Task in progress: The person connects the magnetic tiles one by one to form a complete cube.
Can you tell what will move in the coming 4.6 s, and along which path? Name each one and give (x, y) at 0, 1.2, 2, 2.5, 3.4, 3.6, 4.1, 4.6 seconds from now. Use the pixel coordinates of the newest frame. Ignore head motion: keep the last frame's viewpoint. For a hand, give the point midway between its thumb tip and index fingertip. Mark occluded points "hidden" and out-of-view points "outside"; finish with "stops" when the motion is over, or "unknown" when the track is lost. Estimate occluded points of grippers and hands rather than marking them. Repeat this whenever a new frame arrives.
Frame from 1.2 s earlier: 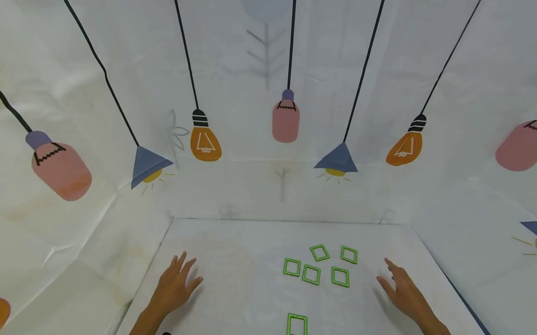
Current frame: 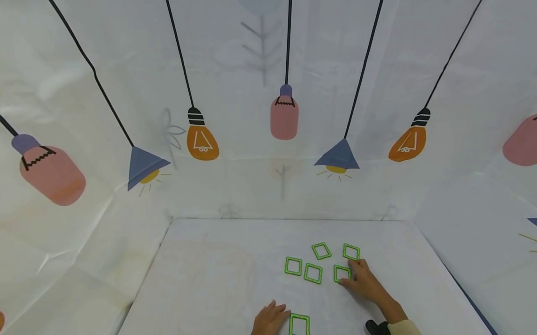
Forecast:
green square magnetic tile: (342, 274) (346, 281) (321, 301) (305, 315) stops
right hand: (347, 275) (346, 291) (319, 311) (303, 325) stops

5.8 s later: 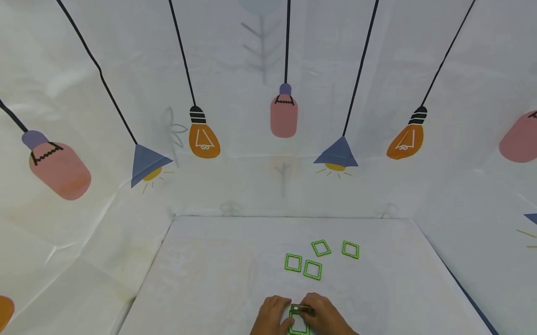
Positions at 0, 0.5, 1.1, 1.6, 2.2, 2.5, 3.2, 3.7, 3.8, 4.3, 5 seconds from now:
green square magnetic tile: (301, 309) (301, 309) (299, 307) (293, 305) stops
right hand: (300, 318) (300, 316) (304, 314) (311, 308) (322, 279) (319, 273) (317, 274) (315, 279) (315, 281) (315, 283) (317, 288)

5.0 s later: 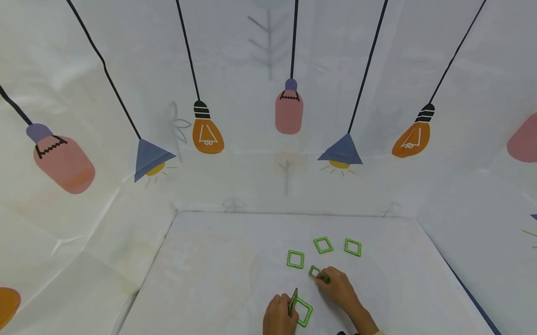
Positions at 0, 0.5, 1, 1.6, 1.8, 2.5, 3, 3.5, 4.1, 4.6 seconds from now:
green square magnetic tile: (319, 274) (316, 286) (313, 295) (310, 298) (309, 299) (307, 299) (307, 299) (307, 298) (305, 297) (301, 294)
left hand: (294, 315) (294, 315) (293, 314) (294, 315) (294, 315) (294, 314) (295, 306) (296, 294) (300, 300) (296, 305)
right hand: (319, 286) (314, 297) (312, 306) (308, 310) (308, 310) (308, 310) (308, 310) (307, 309) (305, 305) (301, 299)

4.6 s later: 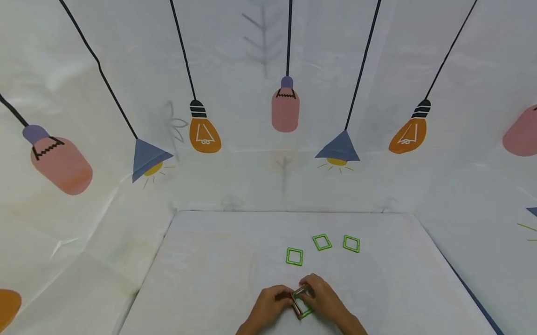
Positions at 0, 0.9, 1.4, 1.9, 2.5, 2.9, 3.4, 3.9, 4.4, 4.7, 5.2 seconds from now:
green square magnetic tile: (322, 242) (322, 242) (320, 241) (320, 238) (324, 247) (322, 265) (320, 284) (315, 289) stops
right hand: (300, 296) (331, 255) (323, 248) (323, 242) (326, 257) (324, 276) (321, 295) (316, 300) (314, 302) stops

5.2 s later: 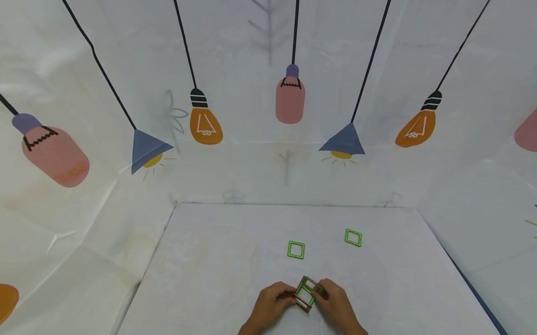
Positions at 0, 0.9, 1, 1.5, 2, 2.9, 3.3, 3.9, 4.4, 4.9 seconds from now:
green square magnetic tile: (315, 287) (313, 286) (313, 286) (310, 284) (308, 282) (302, 281) stops
left hand: (298, 302) (296, 299) (295, 296) (295, 290) (299, 285) (297, 287) stops
right hand: (315, 298) (313, 298) (313, 298) (310, 295) (307, 292) (317, 289) (312, 308) (310, 308) (314, 303) (314, 304)

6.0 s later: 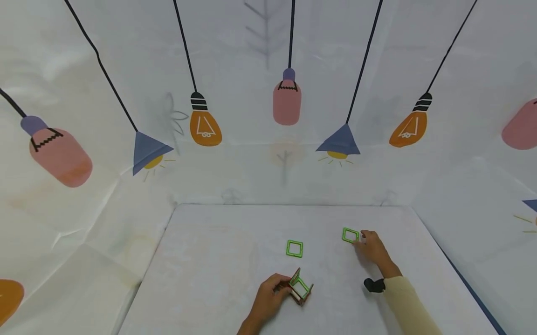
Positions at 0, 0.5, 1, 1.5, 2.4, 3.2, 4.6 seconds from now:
green square magnetic tile: (351, 235) (351, 234) (349, 238) (340, 247) (314, 269) (308, 275) (303, 275)
right hand: (362, 241) (359, 240) (353, 249) (344, 259) (320, 283) (313, 288) (311, 282)

